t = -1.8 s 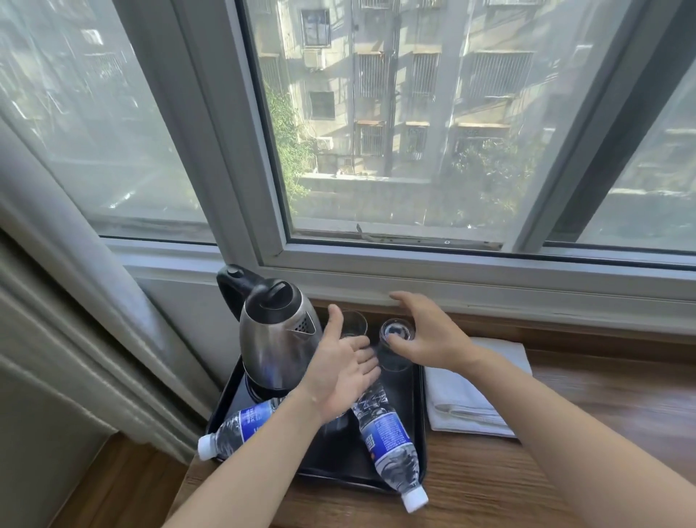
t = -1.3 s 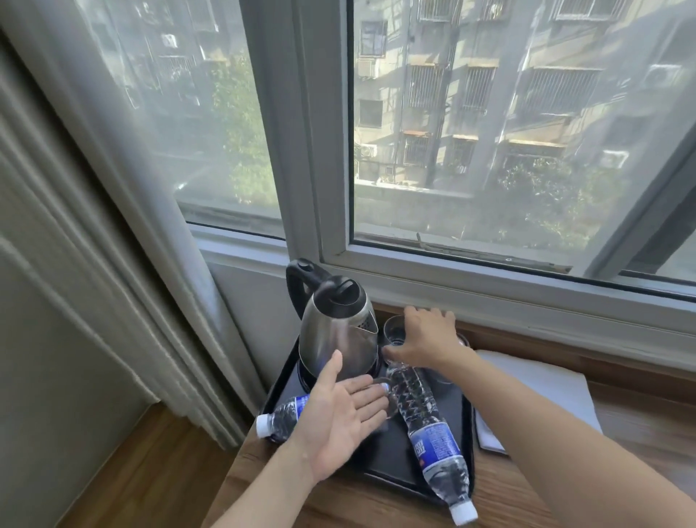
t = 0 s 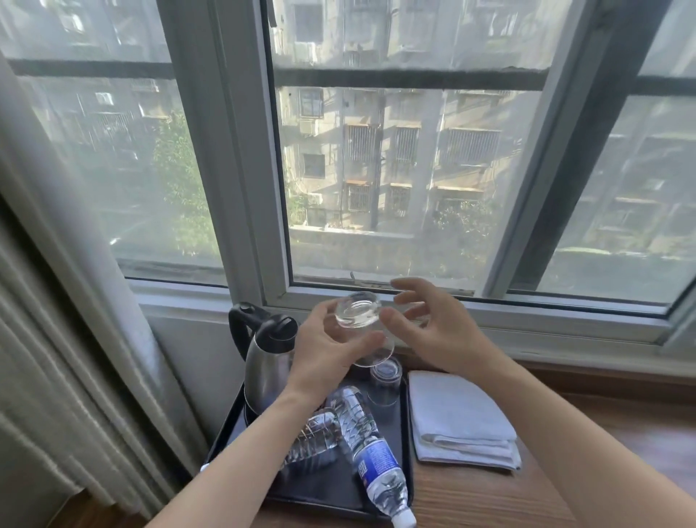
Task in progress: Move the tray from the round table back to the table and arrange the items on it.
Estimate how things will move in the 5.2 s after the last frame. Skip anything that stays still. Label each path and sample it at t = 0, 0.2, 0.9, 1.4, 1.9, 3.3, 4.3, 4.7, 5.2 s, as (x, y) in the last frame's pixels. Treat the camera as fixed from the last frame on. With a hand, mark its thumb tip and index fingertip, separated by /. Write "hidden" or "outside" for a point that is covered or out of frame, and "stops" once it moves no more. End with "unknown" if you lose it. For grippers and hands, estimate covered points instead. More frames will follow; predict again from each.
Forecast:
clear drinking glass: (363, 326) (372, 325) (363, 329) (352, 350) (348, 364) (339, 371) (344, 374) stops
water bottle with blue label: (372, 453) (372, 453) (372, 453) (372, 453) (372, 453) (372, 453) (369, 452) (380, 457) (405, 467)
left hand: (386, 337)/(354, 304) (391, 348)/(363, 300) (342, 338)/(350, 313) (340, 348)/(342, 337) (345, 352)/(337, 336) (333, 356)/(330, 324) (359, 412)/(361, 354) (362, 461)/(363, 404) (381, 484)/(391, 411)
right hand: (379, 311)/(389, 283) (357, 335)/(371, 306) (365, 345)/(356, 309) (356, 366)/(342, 328) (353, 378)/(338, 341) (357, 375)/(327, 353) (351, 500)/(388, 466) (378, 502)/(401, 478) (423, 507)/(425, 472)

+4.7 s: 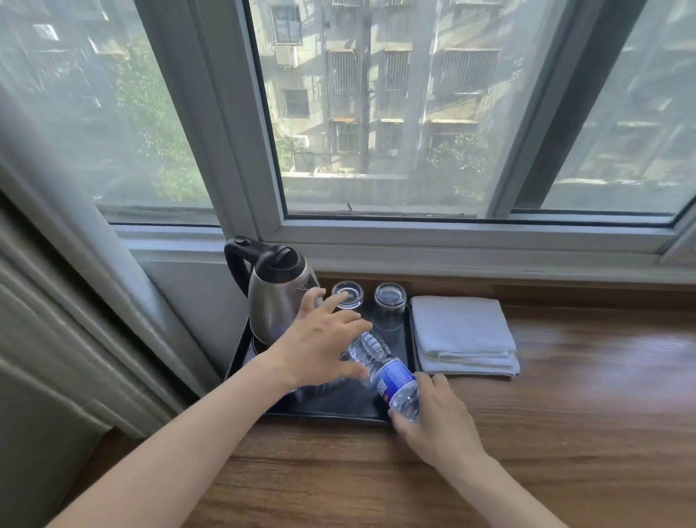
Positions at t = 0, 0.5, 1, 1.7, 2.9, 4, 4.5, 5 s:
water bottle with blue label: (387, 373) (413, 377) (392, 332) stops
water bottle with blue label: (286, 374) (286, 374) (286, 374) (286, 374) (276, 380) (316, 339) (335, 341) (338, 342)
left hand: (372, 374)/(370, 325) (391, 394)/(397, 330) (393, 366)/(384, 333) (407, 357)/(367, 347) (264, 409)/(254, 364) (336, 358)/(294, 327) (343, 363)/(323, 320) (349, 358)/(332, 313)
right hand: (388, 409)/(409, 388) (432, 407)/(433, 379) (400, 337)/(407, 309) (388, 307)/(382, 289) (307, 401)/(294, 358) (308, 374)/(331, 361) (360, 299)/(340, 276) (346, 309)/(320, 295)

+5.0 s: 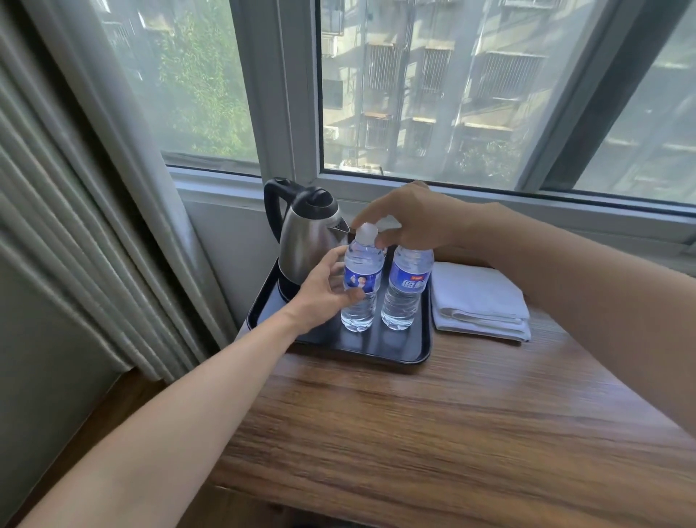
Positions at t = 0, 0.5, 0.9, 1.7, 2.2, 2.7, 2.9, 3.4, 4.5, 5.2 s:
water bottle with blue label: (408, 281) (408, 281) (408, 281) (408, 281) (408, 281) (408, 281) (408, 281) (408, 279) (421, 261) (422, 263)
water bottle with blue label: (361, 281) (363, 280) (366, 279) (367, 280) (369, 277) (369, 274) (370, 273) (370, 273) (385, 256) (384, 260)
left hand: (372, 292)/(360, 251) (375, 314)/(348, 287) (370, 311)/(355, 287) (376, 305)/(357, 272) (370, 300)/(354, 280) (376, 309)/(355, 279) (384, 316)/(355, 284) (376, 309)/(363, 279) (389, 293)/(376, 268) (400, 291)/(385, 260)
right hand: (376, 241)/(353, 225) (368, 240)/(361, 225) (370, 239)/(370, 224) (380, 239)/(364, 227) (375, 235)/(369, 219) (480, 261)/(473, 233) (417, 327)/(429, 291) (394, 321)/(408, 291) (402, 295)/(422, 270) (403, 300)/(422, 256)

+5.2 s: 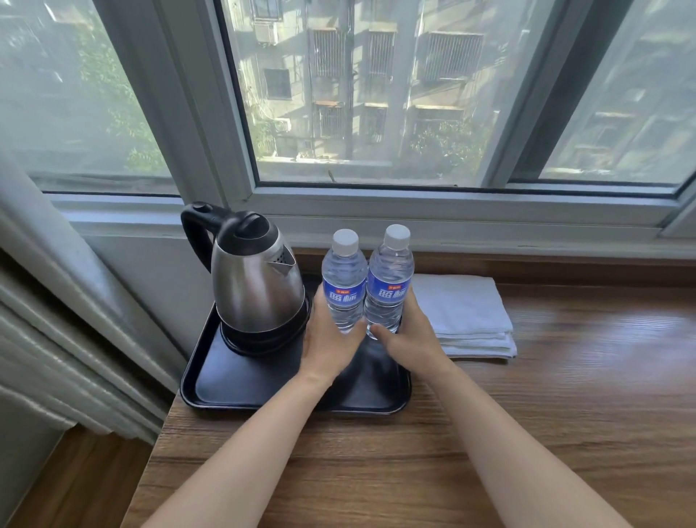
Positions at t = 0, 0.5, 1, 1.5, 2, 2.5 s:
left hand: (367, 322)/(346, 287) (361, 323)/(321, 276) (351, 327)/(323, 280) (361, 326)/(322, 280) (354, 334)/(324, 300) (358, 307)/(317, 290)
right hand: (372, 331)/(388, 276) (373, 329)/(389, 278) (369, 328)/(388, 278) (368, 330)/(387, 284) (375, 348)/(389, 291) (419, 335)/(440, 284)

